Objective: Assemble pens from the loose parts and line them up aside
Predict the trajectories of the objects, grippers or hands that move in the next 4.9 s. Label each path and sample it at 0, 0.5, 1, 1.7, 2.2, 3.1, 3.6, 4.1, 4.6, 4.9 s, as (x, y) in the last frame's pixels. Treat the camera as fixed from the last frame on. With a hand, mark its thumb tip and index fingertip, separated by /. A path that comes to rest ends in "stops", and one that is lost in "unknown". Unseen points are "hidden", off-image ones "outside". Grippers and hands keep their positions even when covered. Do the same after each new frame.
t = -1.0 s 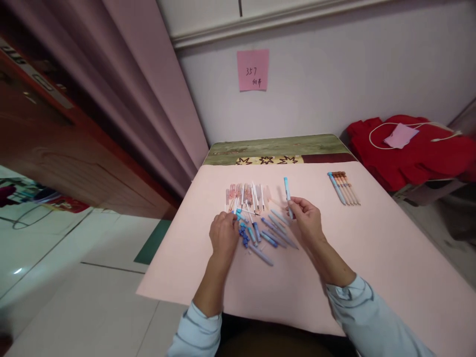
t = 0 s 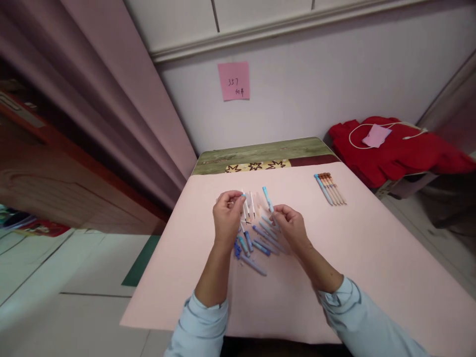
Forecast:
light blue pen: (269, 204) (257, 211) (255, 210) (256, 212) (274, 195) (315, 181) (315, 181) (321, 190) stops
small turquoise pen cap: (243, 196) (244, 196) (244, 196) (248, 198) (268, 183) (311, 173) (311, 173) (314, 176) stops
left hand: (243, 199)/(241, 196) (241, 193)/(241, 196) (241, 195)/(240, 197) (245, 196)/(244, 197) (244, 192)/(244, 194) (242, 192)/(242, 195) (242, 192)/(242, 195) (205, 194)/(213, 199) (193, 198)/(203, 202) (179, 203)/(191, 206)
right hand: (273, 213)/(271, 213) (266, 223)/(263, 222) (266, 225)/(263, 225) (261, 223)/(263, 220) (282, 205)/(281, 206) (320, 188)/(321, 189) (321, 187)/(322, 186) (292, 202)/(295, 205) (282, 213)/(282, 217) (282, 213)/(282, 217)

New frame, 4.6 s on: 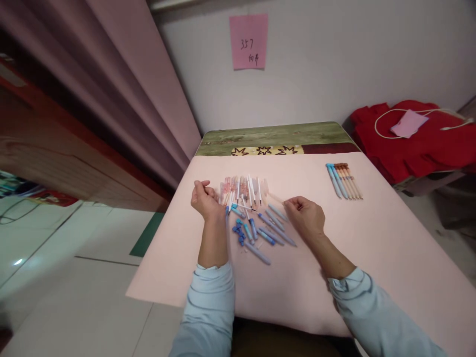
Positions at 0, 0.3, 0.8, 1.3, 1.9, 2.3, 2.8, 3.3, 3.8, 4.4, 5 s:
left hand: (195, 180)/(206, 185) (180, 185)/(193, 189) (210, 216)/(210, 219) (226, 227)/(222, 222) (230, 233)/(223, 222) (228, 234)/(222, 222) (228, 233)/(225, 223) (210, 232)/(213, 225) (208, 234)/(209, 227) stops
right hand: (289, 203)/(289, 207) (289, 204)/(289, 207) (291, 204)/(291, 208) (292, 204)/(291, 208) (287, 209)/(288, 214) (285, 217)/(286, 219) (285, 215)/(286, 217) (277, 232)/(277, 233) (278, 229)/(277, 233) (298, 234)/(296, 236) (268, 236)/(265, 227)

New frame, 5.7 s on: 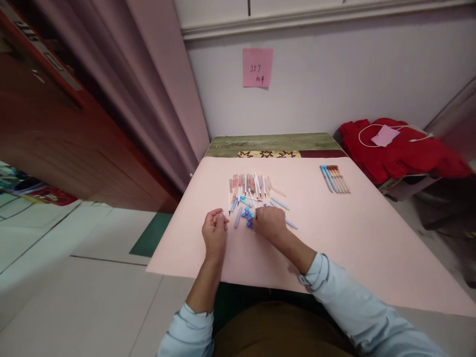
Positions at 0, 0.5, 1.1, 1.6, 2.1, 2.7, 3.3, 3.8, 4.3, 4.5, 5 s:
short turquoise upper pen barrel: (259, 215) (263, 214) (219, 210) (223, 213) (228, 184) (247, 180) (259, 185) (260, 187) (244, 181) (224, 179) (224, 180)
left hand: (223, 215)/(222, 211) (253, 211)/(254, 214) (218, 206)/(221, 208) (221, 210)/(224, 211) (226, 183)/(228, 183) (247, 181)/(245, 181) (259, 186)/(258, 186) (259, 186)/(259, 187) (240, 181)/(242, 181) (221, 180)/(224, 178) (222, 180)/(224, 180)
right hand: (258, 218)/(260, 219) (263, 211)/(272, 222) (289, 210)/(289, 215) (267, 223)/(266, 229) (289, 195)/(287, 193) (271, 180)/(272, 180) (271, 186)/(269, 184) (272, 188)/(268, 184) (272, 188)/(270, 181) (266, 191)/(264, 191) (248, 192)/(249, 196)

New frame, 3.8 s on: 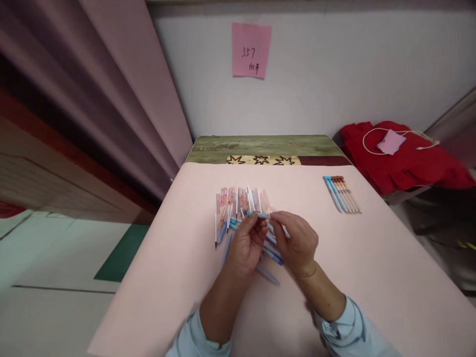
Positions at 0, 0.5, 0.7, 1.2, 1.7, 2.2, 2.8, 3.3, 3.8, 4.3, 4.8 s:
short turquoise upper pen barrel: (258, 215) (237, 207) (210, 202) (210, 204) (212, 203) (240, 208) (249, 211) (252, 212) (249, 213) (249, 212) (244, 208)
left hand: (256, 213)/(258, 215) (232, 206)/(235, 208) (205, 204)/(210, 203) (207, 204)/(210, 204) (209, 204)/(211, 206) (238, 208)/(237, 208) (248, 210)/(248, 211) (248, 210)/(251, 213) (246, 210)/(248, 216) (247, 210)/(249, 216) (238, 208)/(244, 206)
right hand: (276, 221)/(271, 217) (276, 222)/(274, 214) (267, 222)/(264, 221) (242, 217)/(243, 220) (243, 219)/(244, 221) (263, 209)/(264, 205) (266, 215)/(262, 215) (259, 218)/(263, 209) (258, 223)/(255, 218) (256, 223)/(253, 216) (287, 215)/(285, 213)

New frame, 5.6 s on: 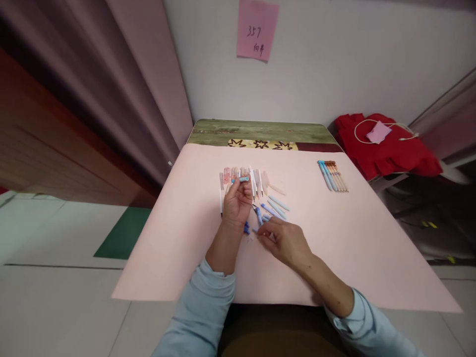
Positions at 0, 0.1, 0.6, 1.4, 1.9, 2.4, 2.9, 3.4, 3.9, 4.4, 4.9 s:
short turquoise upper pen barrel: (242, 179) (242, 179) (242, 179) (255, 186) (258, 190) (252, 187) (245, 182) (241, 179) (240, 181) (238, 180) (252, 184)
pale blue lower pen barrel: (279, 203) (279, 203) (279, 203) (279, 203) (279, 203) (279, 203) (279, 203) (279, 203) (279, 203) (278, 202) (276, 187)
left hand: (238, 179)/(242, 179) (238, 179)/(242, 179) (241, 180)/(243, 180) (255, 184)/(256, 186) (258, 187)/(259, 190) (254, 187)/(256, 188) (241, 184)/(245, 180) (236, 182)/(240, 178) (236, 181)/(240, 180) (234, 180)/(239, 179) (246, 182)/(254, 181)
right hand: (264, 233)/(261, 234) (256, 238)/(256, 238) (266, 217)/(266, 220) (269, 187)/(267, 187) (268, 189)/(265, 186) (289, 178)/(285, 175) (297, 182)/(295, 182) (296, 185)/(293, 187) (292, 197)/(292, 202) (287, 206)/(288, 209) (284, 192)/(281, 196)

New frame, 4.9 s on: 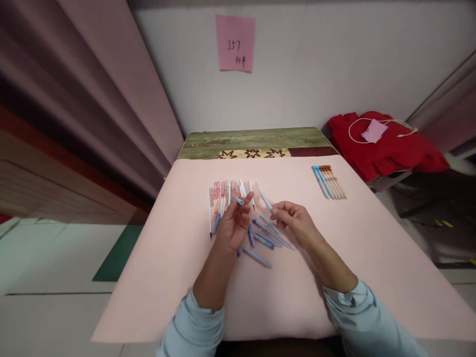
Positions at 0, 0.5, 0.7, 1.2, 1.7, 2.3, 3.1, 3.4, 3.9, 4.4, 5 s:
short turquoise upper pen barrel: (240, 201) (251, 206) (244, 202) (211, 194) (216, 195) (255, 208) (269, 213) (270, 214) (268, 213) (267, 213) (245, 202)
pale blue lower pen barrel: (266, 202) (260, 209) (254, 207) (221, 196) (227, 198) (261, 212) (275, 222) (276, 222) (274, 222) (273, 222) (259, 209)
white ink refill: hidden hidden hidden (236, 211) (242, 217) (292, 183) (287, 188) (285, 191) (279, 197) (277, 203) (252, 198)
left hand: (235, 200)/(242, 198) (248, 203)/(256, 202) (237, 200)/(245, 199) (207, 197)/(214, 193) (213, 197)/(218, 195) (252, 203)/(258, 207) (268, 209)/(275, 217) (269, 210)/(276, 218) (269, 209)/(276, 217) (267, 208)/(274, 217) (246, 201)/(253, 199)
right hand: (273, 210)/(272, 213) (266, 212)/(265, 218) (265, 212)/(262, 217) (245, 220)/(244, 219) (256, 221)/(255, 224) (287, 191)/(286, 193) (286, 192)/(283, 192) (283, 195)/(280, 199) (278, 200)/(272, 207) (284, 197)/(274, 191) (269, 208)/(270, 213)

